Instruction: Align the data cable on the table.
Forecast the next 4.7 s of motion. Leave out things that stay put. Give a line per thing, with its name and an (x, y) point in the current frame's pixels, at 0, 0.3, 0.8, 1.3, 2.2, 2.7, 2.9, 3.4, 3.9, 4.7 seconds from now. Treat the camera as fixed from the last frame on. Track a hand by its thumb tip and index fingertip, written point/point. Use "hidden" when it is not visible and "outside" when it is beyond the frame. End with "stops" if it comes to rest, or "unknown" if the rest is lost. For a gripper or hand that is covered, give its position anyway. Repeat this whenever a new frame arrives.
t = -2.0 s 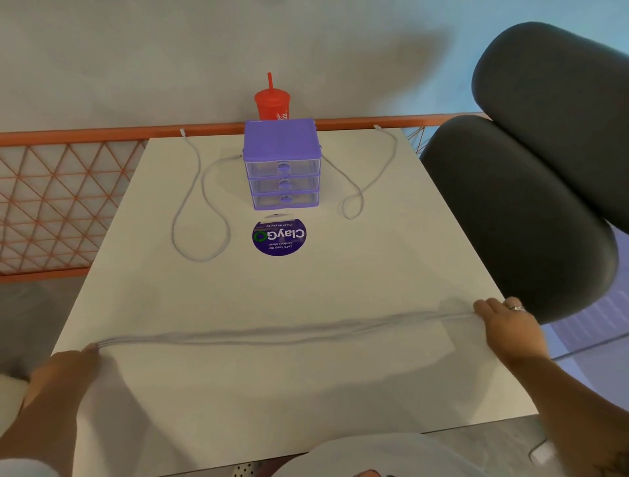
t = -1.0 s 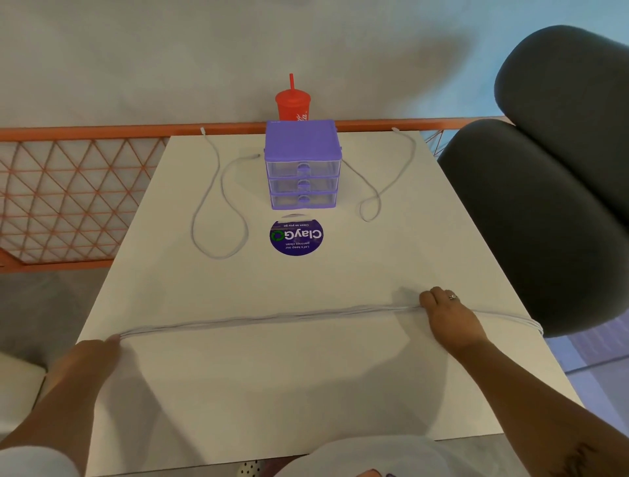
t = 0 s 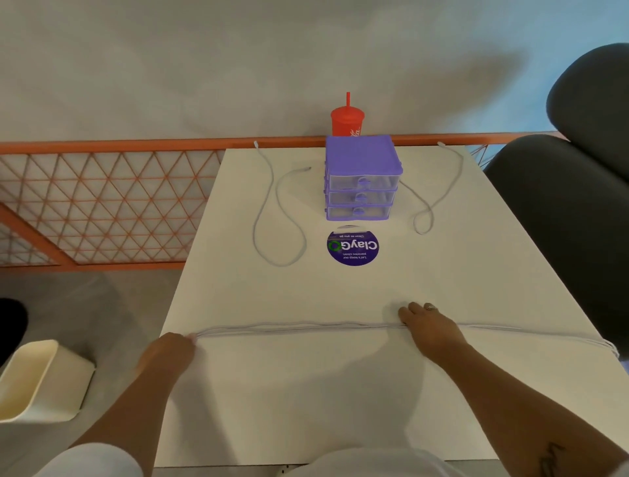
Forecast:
bundle of white data cables: (378, 326) (373, 320) (325, 292) (337, 285) (320, 263) (324, 270) (324, 269) (330, 268) (323, 287) (355, 339)
white data cable: (268, 262) (268, 262) (268, 262) (268, 262) (275, 271) (272, 263) (275, 266) (252, 208) (219, 233) (236, 258)
left hand: (186, 333)/(177, 350) (192, 315)/(178, 333) (220, 261)/(217, 258) (242, 239)/(241, 238) (251, 234)/(251, 233) (251, 240)/(252, 238) (251, 240)/(252, 238) (250, 243)/(256, 237) (249, 277)/(261, 251) (272, 250)/(293, 292)
right hand: (415, 321)/(402, 312) (406, 316)/(400, 312) (340, 290)/(334, 281) (293, 204)/(291, 198) (286, 179)/(296, 175) (281, 187)/(280, 171) (284, 186)/(287, 181) (263, 132)/(262, 124) (238, 222)/(234, 219) (255, 314)/(259, 317)

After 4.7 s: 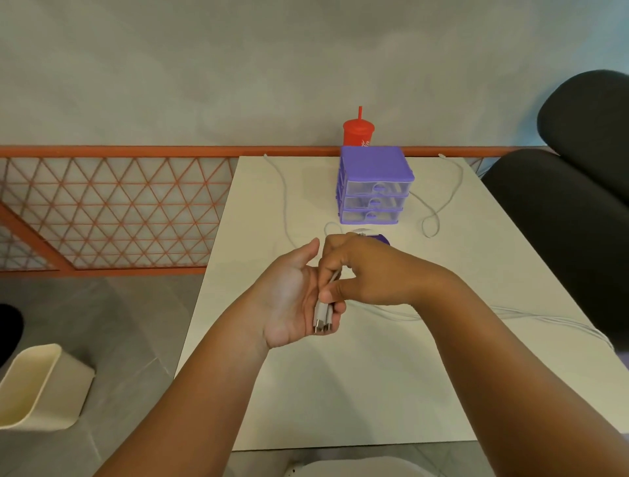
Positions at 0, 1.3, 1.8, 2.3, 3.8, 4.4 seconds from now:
bundle of white data cables: (403, 316) (353, 326) (382, 328) (390, 332) (383, 336) (402, 337)
white data cable: (295, 246) (337, 258) (354, 277) (368, 306) (439, 311) (458, 328)
left hand: (322, 241)/(346, 276) (236, 307)/(203, 327) (224, 334)/(208, 344) (222, 337)/(216, 334) (212, 331)/(200, 336) (205, 329)/(205, 337)
right hand: (311, 296)/(315, 298) (285, 287)/(282, 284) (290, 342)/(291, 326) (338, 367)/(332, 351) (395, 329)/(410, 327) (446, 331)/(455, 333)

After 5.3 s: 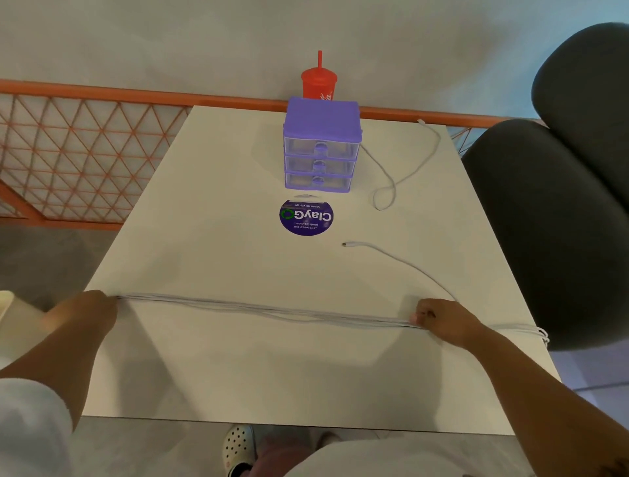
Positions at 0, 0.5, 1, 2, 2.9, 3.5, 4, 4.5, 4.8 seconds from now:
bundle of white data cables: (319, 317) (314, 316) (313, 314) (322, 305) (309, 295) (303, 290) (326, 294) (320, 297) (320, 282)
white data cable: (364, 319) (334, 314) (319, 307) (322, 290) hidden hidden hidden hidden hidden
left hand: (94, 304)/(91, 307) (100, 301)/(95, 306) (102, 301)/(95, 308) (118, 291)/(110, 299) (113, 261)/(104, 265) (128, 249)/(118, 263) (144, 259)/(144, 265) (145, 258)/(144, 268) (152, 251)/(138, 262)
right hand: (409, 316)/(425, 324) (437, 316)/(458, 329) (479, 315)/(491, 333) (442, 321)/(447, 315) (473, 318)/(473, 324) (494, 303)/(500, 309) (522, 338)/(549, 325) (347, 303)/(346, 299) (361, 287)/(358, 279)

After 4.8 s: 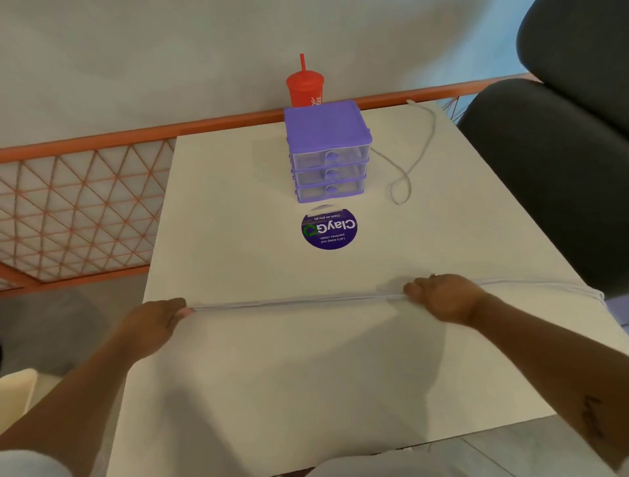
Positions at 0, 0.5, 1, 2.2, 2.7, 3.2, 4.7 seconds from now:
bundle of white data cables: (369, 296) (377, 297) (379, 300) (388, 282) (323, 256) (338, 257) (390, 341)
white data cable: (399, 203) (399, 203) (399, 203) (399, 203) (405, 216) (411, 221) (380, 226)
left hand: (187, 305)/(177, 321) (202, 314)/(199, 317) (206, 315)/(202, 323) (249, 245)/(246, 243) (249, 223)/(244, 232) (248, 220)/(253, 214) (272, 315)/(271, 286)
right hand: (411, 291)/(403, 282) (415, 290)/(417, 290) (424, 301)/(429, 293) (372, 128)/(370, 130) (336, 122)/(338, 111) (344, 117)/(341, 115) (277, 287)/(289, 305)

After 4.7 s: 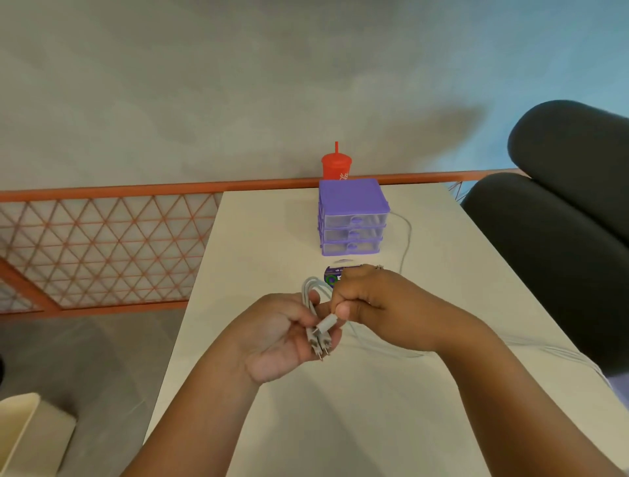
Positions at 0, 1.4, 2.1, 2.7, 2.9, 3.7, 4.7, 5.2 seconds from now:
bundle of white data cables: (408, 352) (400, 356) (362, 347) (409, 343) (387, 348) (385, 366) (352, 370) (378, 368)
white data cable: (402, 270) (401, 330) (369, 346) (376, 319) (397, 355) (401, 373) (405, 356) (399, 368)
left hand: (319, 329)/(325, 303) (321, 292)/(318, 330) (284, 325)/(302, 319) (273, 318)/(255, 351) (238, 351)/(227, 373) (217, 379)/(213, 376) (173, 406)/(205, 381) (194, 380)/(223, 363)
right hand: (328, 305)/(335, 321) (315, 300)/(308, 296) (281, 286)/(298, 290) (266, 317)/(289, 314) (239, 348)/(261, 345) (298, 374)/(293, 366) (368, 371)/(354, 357) (393, 372)/(401, 360)

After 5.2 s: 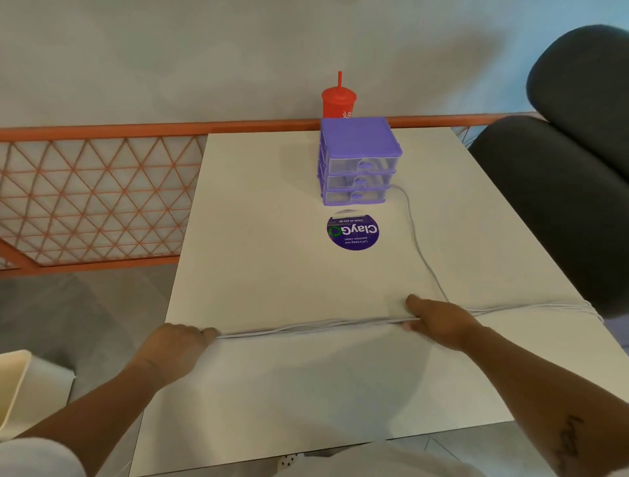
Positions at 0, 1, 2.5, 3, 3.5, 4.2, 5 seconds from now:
bundle of white data cables: (388, 320) (388, 320) (393, 317) (388, 318) (393, 319) (393, 319) (414, 305)
left hand: (195, 336)/(224, 318) (200, 331)/(216, 318) (178, 344)/(173, 352) unknown
right hand: (403, 323)/(410, 311) (448, 318)/(468, 325) (515, 292)/(537, 304) (525, 302)/(544, 308) (548, 303)/(560, 311) (560, 310)/(548, 296) (542, 304)/(529, 287)

